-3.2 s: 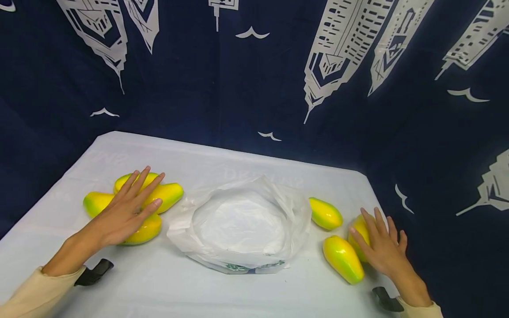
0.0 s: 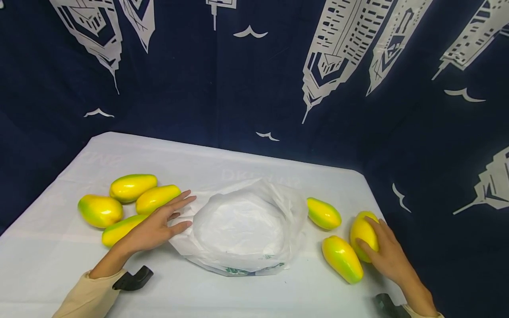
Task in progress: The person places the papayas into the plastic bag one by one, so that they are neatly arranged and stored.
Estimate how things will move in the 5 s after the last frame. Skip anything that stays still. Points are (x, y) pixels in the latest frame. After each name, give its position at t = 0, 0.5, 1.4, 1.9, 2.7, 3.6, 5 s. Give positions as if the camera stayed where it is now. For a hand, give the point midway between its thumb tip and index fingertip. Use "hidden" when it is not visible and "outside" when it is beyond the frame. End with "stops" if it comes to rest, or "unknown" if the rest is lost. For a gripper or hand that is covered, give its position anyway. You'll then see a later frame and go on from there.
large yellow papaya: (363, 235) (364, 231) (360, 221) (351, 210) (320, 198) (272, 204) (226, 231)
right hand: (367, 227) (369, 223) (365, 213) (356, 203) (325, 195) (276, 208) (230, 236)

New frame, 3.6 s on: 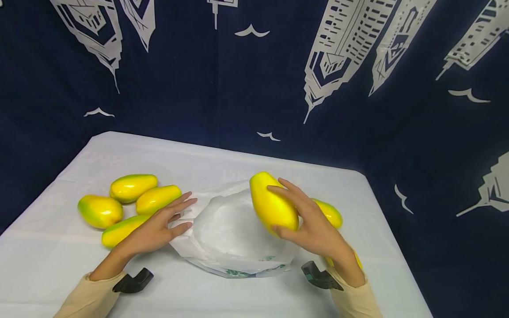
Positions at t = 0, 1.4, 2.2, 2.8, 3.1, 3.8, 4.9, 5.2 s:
large yellow papaya: (273, 205) (227, 232) (221, 238) (220, 238) (222, 235) stops
right hand: (277, 209) (230, 237) (225, 240) (226, 236) (228, 233) (232, 229) (292, 199) (316, 190)

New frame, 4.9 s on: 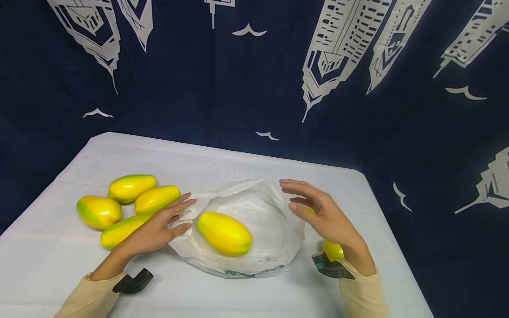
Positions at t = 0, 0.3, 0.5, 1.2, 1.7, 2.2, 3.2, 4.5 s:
small yellow-green papaya: (311, 210) (311, 210) (311, 210) (311, 210) (311, 210) (320, 213) (319, 215) (333, 192)
right hand: (291, 197) (314, 188) (325, 188) (339, 200) (335, 207) (329, 213) (329, 214) (343, 188)

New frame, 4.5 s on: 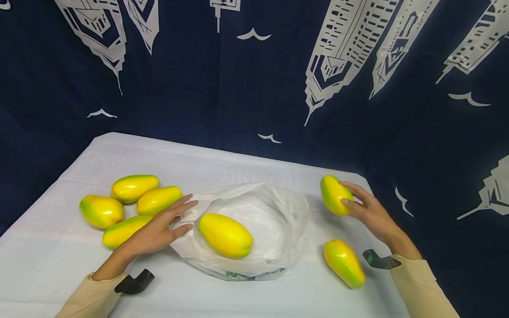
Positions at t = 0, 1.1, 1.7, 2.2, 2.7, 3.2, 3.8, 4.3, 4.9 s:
small yellow-green papaya: (336, 195) (323, 187) (308, 191) (294, 199) (279, 209) (270, 222) (265, 236) (263, 241) (263, 241)
right hand: (345, 191) (333, 184) (318, 189) (303, 198) (286, 208) (275, 221) (270, 236) (267, 242) (267, 242)

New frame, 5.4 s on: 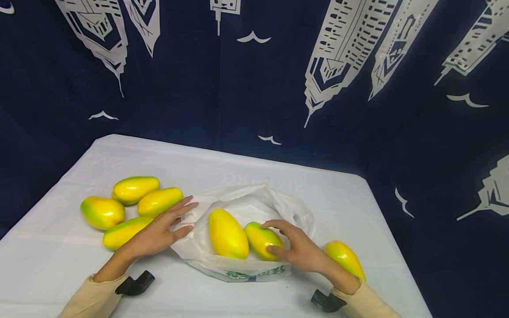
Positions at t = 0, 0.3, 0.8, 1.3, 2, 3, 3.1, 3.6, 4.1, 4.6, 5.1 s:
yellow-green papaya: (346, 261) (346, 261) (346, 261) (346, 261) (346, 261) (342, 263) (342, 263) (342, 263) (342, 261) (350, 250) (343, 234)
right hand: (269, 237) (273, 236) (283, 228) (312, 220) (341, 227) (339, 252) (338, 252) (338, 252) (339, 250) (348, 237) (343, 220)

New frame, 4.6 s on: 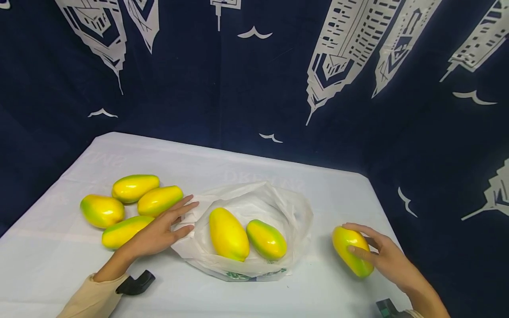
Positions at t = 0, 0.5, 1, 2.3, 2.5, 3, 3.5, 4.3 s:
yellow-green papaya: (353, 251) (346, 235) (332, 218) (276, 211) (275, 214) (272, 220) stops
right hand: (350, 237) (345, 220) (332, 205) (273, 202) (272, 206) (269, 211) (267, 214) (274, 210)

